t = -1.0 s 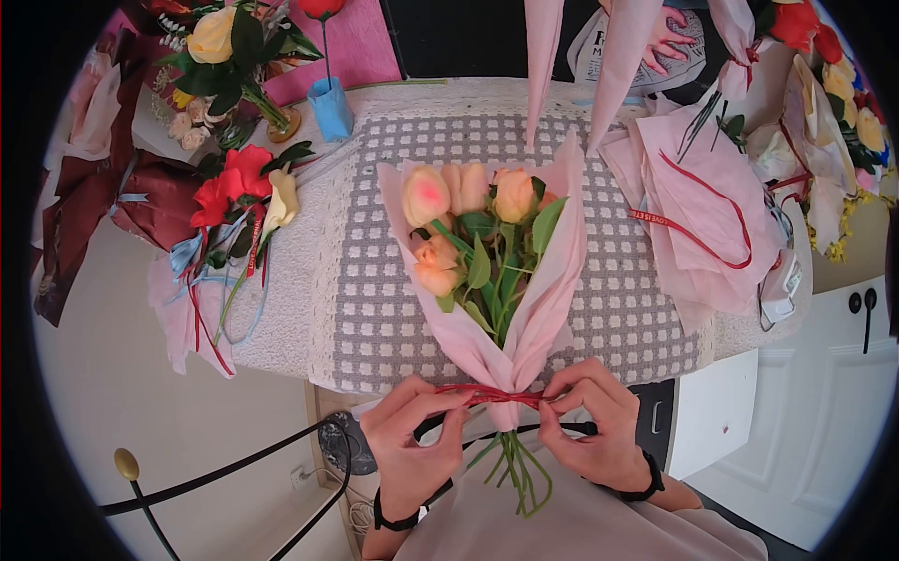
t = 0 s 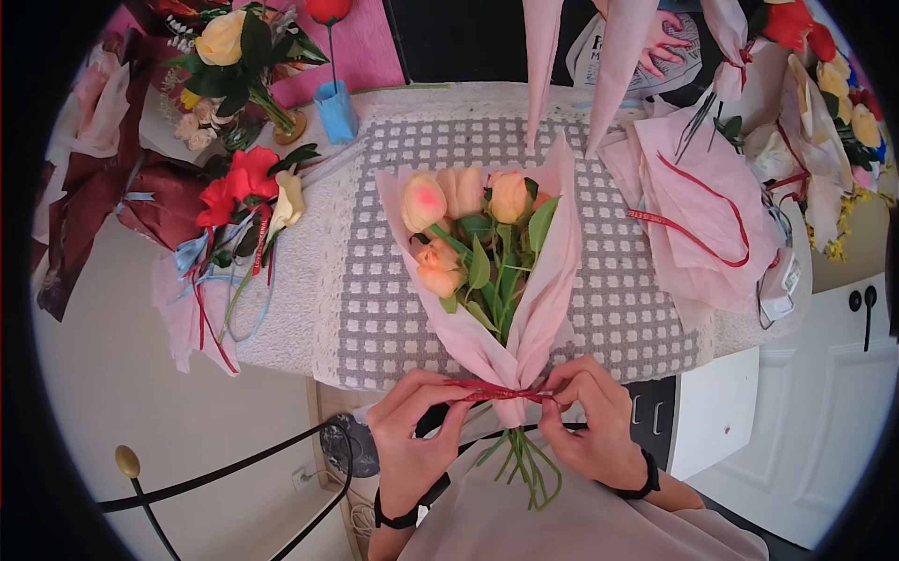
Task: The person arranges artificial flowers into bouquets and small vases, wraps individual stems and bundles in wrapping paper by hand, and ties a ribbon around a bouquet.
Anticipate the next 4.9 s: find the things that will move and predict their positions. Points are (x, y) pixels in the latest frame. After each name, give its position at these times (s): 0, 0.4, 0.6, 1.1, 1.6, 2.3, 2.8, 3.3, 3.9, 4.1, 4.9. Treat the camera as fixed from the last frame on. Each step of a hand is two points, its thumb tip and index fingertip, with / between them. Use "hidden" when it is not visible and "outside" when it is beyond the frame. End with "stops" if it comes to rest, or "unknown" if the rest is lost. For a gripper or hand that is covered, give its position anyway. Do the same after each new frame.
peach flower bouquet in pink wrapping paper: (492, 280) (488, 283) (489, 284) (487, 285) (486, 280) (443, 291) (418, 239) hidden outside outside outside
red ribbon bow: (506, 393) (509, 393) (509, 392) (505, 393) (499, 391) (503, 434) (491, 435) (392, 72) (412, 28) (416, 46) (424, 37)
left hand: (466, 401)/(466, 389) (468, 400)/(467, 389) (466, 399)/(466, 389) (481, 419)/(475, 407) (510, 422)/(521, 414) (517, 450)/(525, 450) (510, 470)/(524, 480) (510, 127)/(465, 228) (442, 37)/(429, 40) (458, 7)/(437, 18) outside/(430, 8)
right hand: (547, 405)/(564, 403) (551, 398)/(562, 400) (550, 398)/(560, 398) (532, 463)/(527, 427) (508, 477)/(481, 441) (498, 489)/(486, 470) (490, 497)/(486, 497) (377, 277)/(383, 230) (403, 112)/(401, 94) (419, 114)/(416, 113) (416, 101)/(410, 97)

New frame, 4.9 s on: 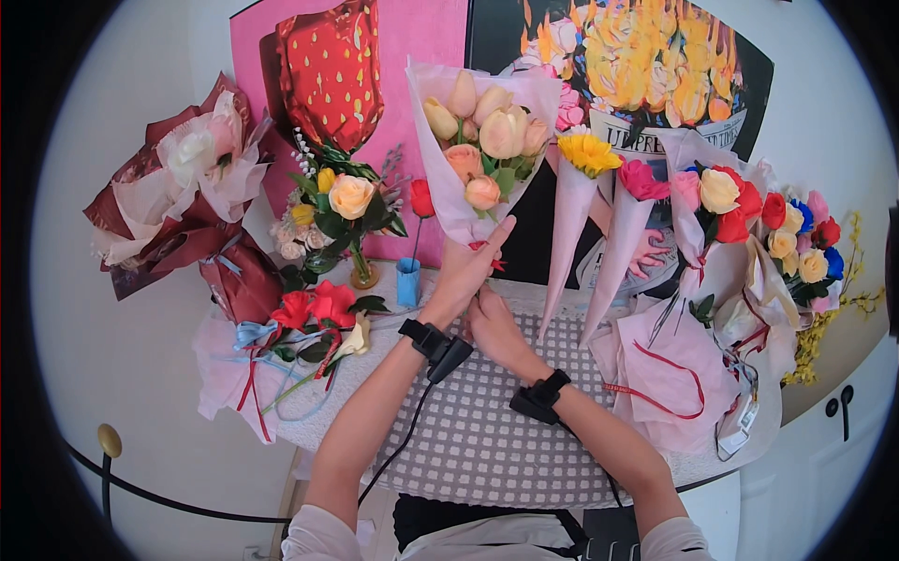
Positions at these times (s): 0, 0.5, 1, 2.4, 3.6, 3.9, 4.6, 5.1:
peach flower bouquet in pink wrapping paper: (482, 163) (504, 173) (489, 177) (488, 170) (488, 174) (485, 173) stops
red ribbon bow: (486, 252) (488, 256) (487, 266) (468, 247) stops
left hand: (511, 222)/(495, 237) (521, 242)/(507, 246) (520, 246)/(516, 249) (503, 237)/(482, 253) (493, 259)/(482, 270) (488, 253)/(479, 265) (487, 256)/(466, 236) (487, 260)/(471, 244)
right hand: (470, 295)/(465, 288) (470, 301)/(467, 291) (475, 303)/(478, 297) (464, 300)/(459, 306) (456, 303)/(456, 289) (453, 308)/(457, 289) (450, 306)/(459, 286) (447, 306)/(462, 279)

